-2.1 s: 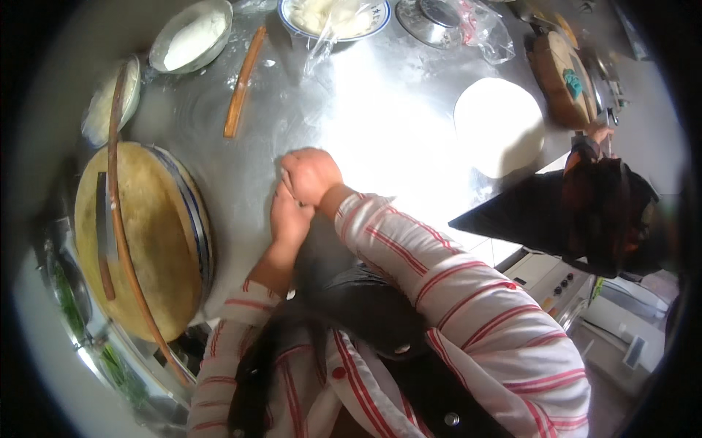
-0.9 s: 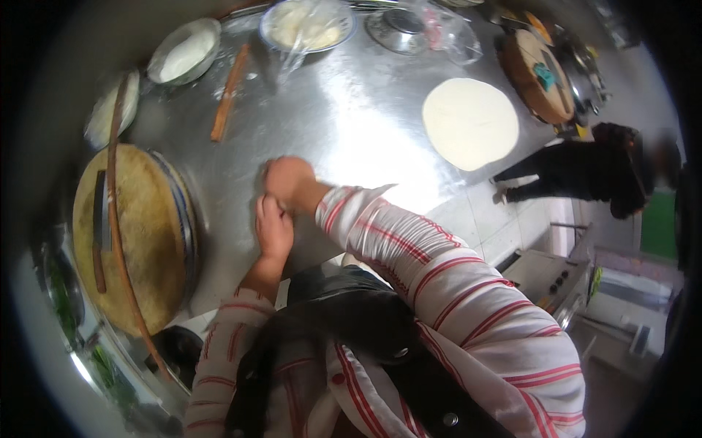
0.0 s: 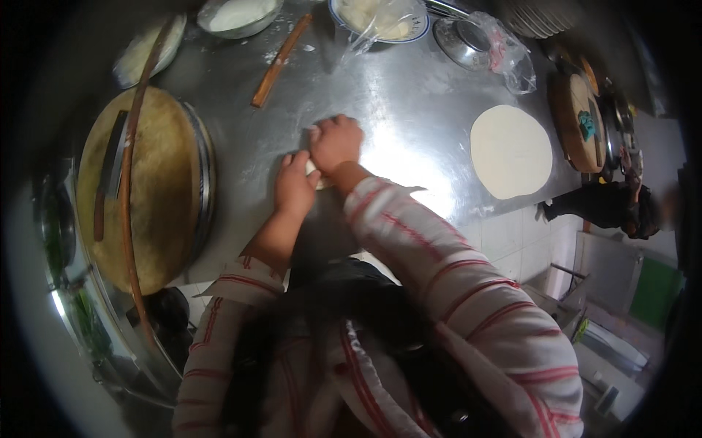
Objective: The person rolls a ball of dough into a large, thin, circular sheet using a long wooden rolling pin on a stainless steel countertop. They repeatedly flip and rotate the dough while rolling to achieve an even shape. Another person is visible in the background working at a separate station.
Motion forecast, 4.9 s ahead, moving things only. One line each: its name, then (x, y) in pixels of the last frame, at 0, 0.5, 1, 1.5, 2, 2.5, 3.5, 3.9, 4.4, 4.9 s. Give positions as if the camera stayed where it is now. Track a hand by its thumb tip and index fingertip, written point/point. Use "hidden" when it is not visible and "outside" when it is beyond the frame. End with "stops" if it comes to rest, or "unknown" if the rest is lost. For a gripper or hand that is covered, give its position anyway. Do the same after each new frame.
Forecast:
small ball of white dough: (318, 174) hidden hidden hidden (348, 170) hidden hidden (314, 152) hidden hidden
left hand: (317, 173)/(307, 157) (322, 211)/(313, 200) (323, 194)/(315, 190) (304, 223)/(298, 205) (269, 232)/(261, 209) (263, 223)/(259, 202) (284, 203)/(282, 193) (321, 168)/(314, 161) (316, 179)/(310, 168) (326, 151)/(319, 143)
right hand: (316, 135)/(323, 137) (310, 177)/(310, 165) (302, 156)/(298, 149) (306, 187)/(302, 178) (291, 173)/(298, 170) (316, 187)/(319, 182) (302, 170)/(306, 164) (304, 118)/(301, 134) (303, 151)/(306, 146) (308, 125)/(316, 128)

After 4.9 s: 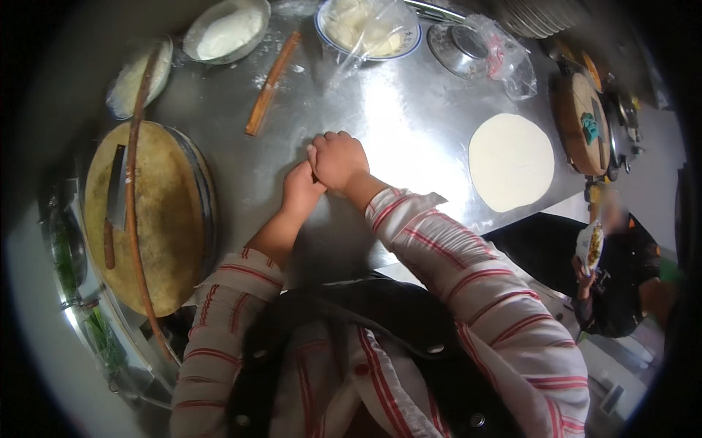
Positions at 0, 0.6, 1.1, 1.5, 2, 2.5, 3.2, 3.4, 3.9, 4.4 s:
small ball of white dough: hidden (317, 176) (329, 170) (339, 166) (317, 173) (326, 169) (338, 164) (344, 201) hidden hidden
left hand: (327, 176)/(321, 167) (328, 181)/(321, 179) (325, 191)/(320, 183) (331, 162)/(326, 144) (323, 180)/(317, 164) (325, 184)/(318, 172) (328, 175)/(316, 170) (343, 203)/(332, 195) (268, 247)/(261, 224) (263, 236)/(257, 215)
right hand: (308, 152)/(317, 153) (296, 142)/(301, 143) (311, 168)/(318, 166) (323, 129)/(324, 137) (323, 146)/(328, 147) (324, 156)/(327, 157) (349, 128)/(351, 134) (331, 159)/(336, 161) (321, 174)/(321, 171) (332, 180)/(338, 177)

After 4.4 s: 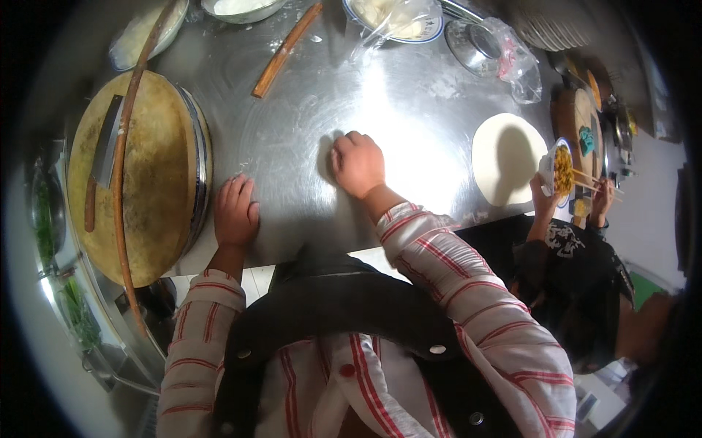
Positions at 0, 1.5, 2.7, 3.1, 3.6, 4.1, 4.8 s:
small ball of white dough: hidden (325, 169) (349, 153) (348, 163) (346, 175) (341, 203) hidden
left hand: (253, 206)/(250, 183) (315, 161)/(315, 142) (333, 162)/(334, 146) (346, 159)/(346, 153) (347, 139)/(345, 139) (326, 203)/(322, 186) (313, 217)/(311, 210)
right hand: (333, 151)/(339, 150) (318, 134)/(323, 129) (343, 113)/(341, 120) (348, 163)/(350, 162) (354, 140)/(354, 139) (370, 167)/(354, 169) (309, 182)/(315, 178)

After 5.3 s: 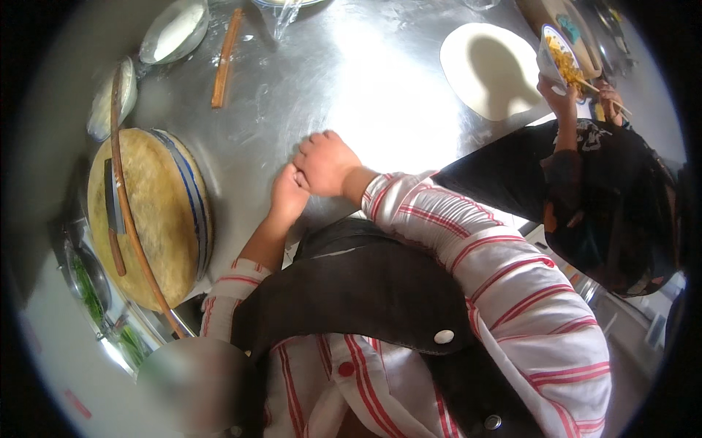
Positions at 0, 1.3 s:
left hand: (309, 179)/(307, 173) (326, 180)/(327, 170)
right hand: (301, 173)/(306, 163) (299, 146)/(301, 142)

